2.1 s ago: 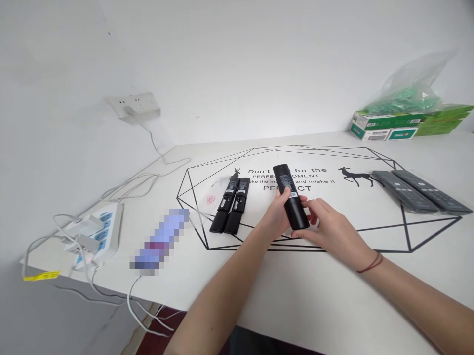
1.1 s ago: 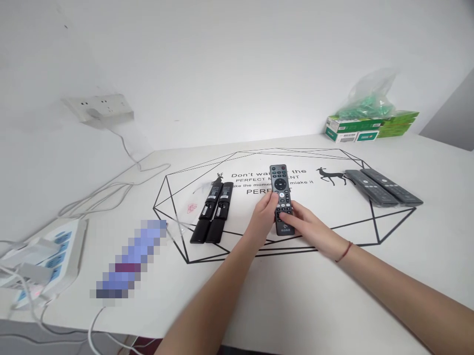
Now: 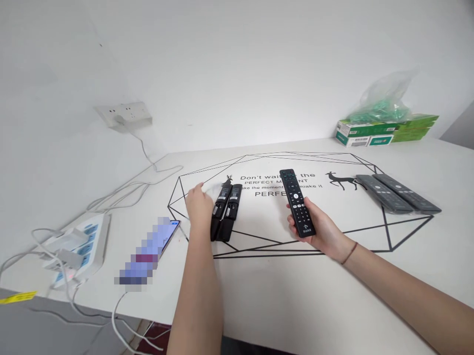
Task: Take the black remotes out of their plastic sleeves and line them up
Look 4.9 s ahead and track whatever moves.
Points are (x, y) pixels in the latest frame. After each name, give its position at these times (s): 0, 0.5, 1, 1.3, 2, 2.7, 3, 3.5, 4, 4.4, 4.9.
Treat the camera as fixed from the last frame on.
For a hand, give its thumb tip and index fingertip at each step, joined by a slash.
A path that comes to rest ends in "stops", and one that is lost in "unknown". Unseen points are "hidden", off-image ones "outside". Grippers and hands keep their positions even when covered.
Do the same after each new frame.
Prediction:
black remote control: (297, 202) (298, 203) (297, 203) (299, 199) (311, 188) (290, 204) (287, 210) (283, 216) (288, 203) (277, 203) (275, 185)
clear plastic sleeve: (202, 204) (197, 198) (193, 187) (218, 171) (286, 208) (231, 179) (228, 178) (233, 179) (271, 186) (272, 194) (278, 186)
left hand: (206, 194)/(205, 184) (205, 205)/(202, 204) (196, 198)/(194, 197) (221, 174)/(209, 174) (281, 186)/(284, 188) (242, 178)/(242, 175) (242, 177)/(240, 173) (243, 178)/(241, 174) (282, 189)/(286, 190) (269, 185)/(276, 187) (297, 199)/(295, 199)
right hand: (302, 197)/(288, 207) (303, 196)/(289, 207) (302, 196)/(289, 208) (293, 211)/(291, 209) (295, 209)/(301, 204) (294, 225)/(299, 224) (293, 231)/(300, 231) (293, 242)/(299, 237) (293, 225)/(294, 210) (294, 233)/(285, 201) (297, 215)/(291, 201)

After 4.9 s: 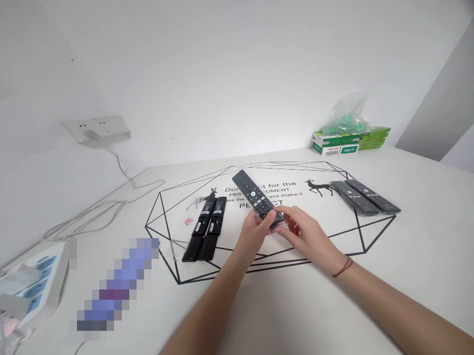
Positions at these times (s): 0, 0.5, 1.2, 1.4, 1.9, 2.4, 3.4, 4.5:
black remote control: (256, 198) (264, 196) (267, 193) (269, 192) (269, 195) (271, 199) (265, 195) (269, 197)
clear plastic sleeve: (258, 200) (267, 202) (269, 198) (271, 197) (271, 200) (272, 203) (267, 198) (269, 197)
left hand: (277, 211)/(276, 211) (284, 221)/(282, 215) (287, 226)/(279, 214) (289, 230)/(281, 214) (286, 222)/(285, 217) (270, 207)/(278, 222) (276, 213)/(275, 209) (282, 214)/(271, 205)
right hand: (278, 227)/(272, 214) (282, 226)/(273, 215) (282, 221)/(277, 206) (282, 220)/(279, 204) (278, 230)/(271, 214) (276, 236)/(268, 221) (290, 210)/(284, 208) (284, 223)/(273, 204)

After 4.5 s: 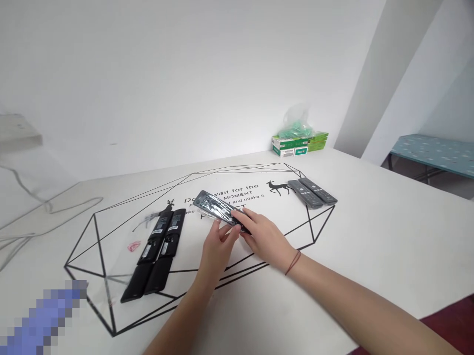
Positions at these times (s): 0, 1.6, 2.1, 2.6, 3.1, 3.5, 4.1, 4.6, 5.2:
black remote control: (221, 210) (327, 189) (330, 193) stops
black remote control: (173, 233) (173, 233) (173, 233) (173, 236) (202, 234) (203, 237) (203, 217) (210, 217) (208, 220)
black battery cover: (159, 275) (159, 275) (159, 275) (183, 275) (210, 275) (224, 270) (228, 241) (229, 230) (219, 234)
clear plastic sleeve: (221, 210) (327, 189) (330, 193) stops
left hand: (240, 223)/(232, 214) (227, 231)/(235, 228) (145, 224)/(154, 215) (175, 235)/(180, 234) (206, 236)/(196, 235) (207, 237)/(198, 236) (204, 213)/(211, 212) (209, 216)/(215, 208) (203, 215)/(219, 213)
right hand: (244, 232)/(232, 214) (324, 192)/(327, 193) (212, 255)/(209, 238) unknown

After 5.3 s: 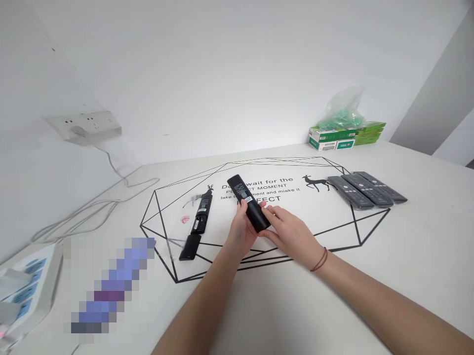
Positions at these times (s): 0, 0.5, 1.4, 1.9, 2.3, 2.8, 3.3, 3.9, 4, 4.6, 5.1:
black remote control: (248, 203) (255, 201) (269, 212) (274, 213) (279, 216) (273, 229) (270, 232) (273, 217) (275, 215) (270, 217) (268, 219)
black battery cover: (258, 218) (263, 218) hidden hidden (286, 237) (286, 251) (284, 253) hidden hidden hidden hidden
clear plastic sleeve: (184, 219) (184, 219) (184, 221) (197, 189) (254, 218) (222, 200) stops
left hand: (244, 199)/(256, 198) (253, 200)/(257, 194) (187, 223)/(181, 221) (201, 191)/(204, 190) (253, 202)/(246, 198) (234, 196)/(214, 191) (226, 193)/(217, 187) (229, 193)/(216, 187) (228, 193)/(214, 188) (234, 195)/(216, 191) (238, 195)/(216, 192)
right hand: (261, 230)/(258, 211) (262, 230)/(259, 215) (272, 236)/(267, 227) (278, 209)/(270, 222) (273, 224)/(278, 218) (271, 234)/(273, 231) (269, 237)/(271, 234) (276, 228)/(271, 215) (278, 226)/(273, 212) (280, 230)/(273, 209) (281, 230)/(272, 211)

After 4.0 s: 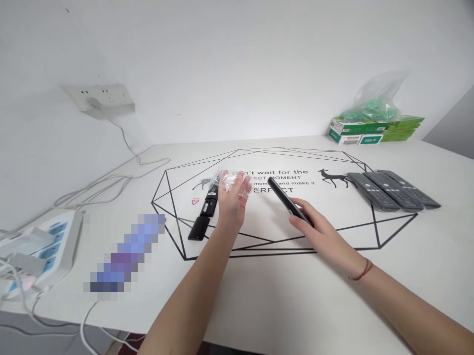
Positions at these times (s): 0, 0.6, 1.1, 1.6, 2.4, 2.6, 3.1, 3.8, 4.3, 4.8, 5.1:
black remote control: (290, 205) (284, 207) (281, 209) (280, 207) (268, 194) (271, 186) (279, 180) (264, 180) (250, 189) (276, 195) (274, 203)
clear plastic sleeve: (230, 183) (232, 184) (234, 184) (242, 183) (267, 191) (275, 191) (282, 185) (269, 187) (257, 189) (277, 195) (275, 203)
left hand: (241, 177)/(226, 171) (247, 180)/(228, 175) (252, 181)/(228, 176) (266, 185)/(240, 175) (282, 194)/(281, 191) (297, 206)/(295, 199) (298, 205)/(303, 202) (272, 185)/(275, 188) (265, 185)/(261, 178) (289, 199)/(293, 192) (263, 186)/(286, 193)
right hand: (292, 217)/(287, 202) (293, 221)/(288, 199) (294, 221)/(287, 201) (293, 220)/(288, 200) (288, 225)/(288, 200) (294, 217)/(292, 195) (301, 215)/(289, 200) (294, 218)/(293, 207) (295, 216)/(293, 197) (297, 209)/(296, 196) (297, 219)/(284, 207)

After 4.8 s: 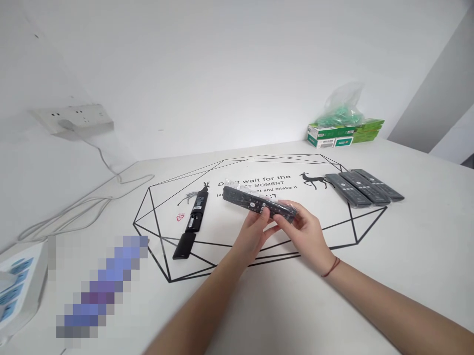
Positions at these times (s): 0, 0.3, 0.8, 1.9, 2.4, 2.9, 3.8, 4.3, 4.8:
black remote control: (258, 204) (257, 213) (254, 210) hidden (331, 190) (331, 194) stops
black remote control: (198, 210) (198, 210) (198, 210) (198, 210) (198, 210) (198, 210) (197, 209) (204, 215) (212, 208)
black battery cover: (184, 246) (184, 246) (184, 246) (184, 246) (184, 246) (184, 246) (184, 246) (181, 255) (210, 247)
clear plastic sleeve: (258, 204) (257, 213) (254, 210) hidden (331, 190) (331, 194) stops
left hand: (269, 208)/(273, 200) (244, 198)/(267, 202) (261, 207)/(263, 201) unknown
right hand: (277, 217)/(277, 204) (278, 226)/(263, 217) (278, 232)/(259, 217) (276, 223)/(272, 208) (270, 225)/(264, 220) (275, 223)/(271, 227) (190, 282)/(180, 266) (189, 282)/(176, 262) unknown

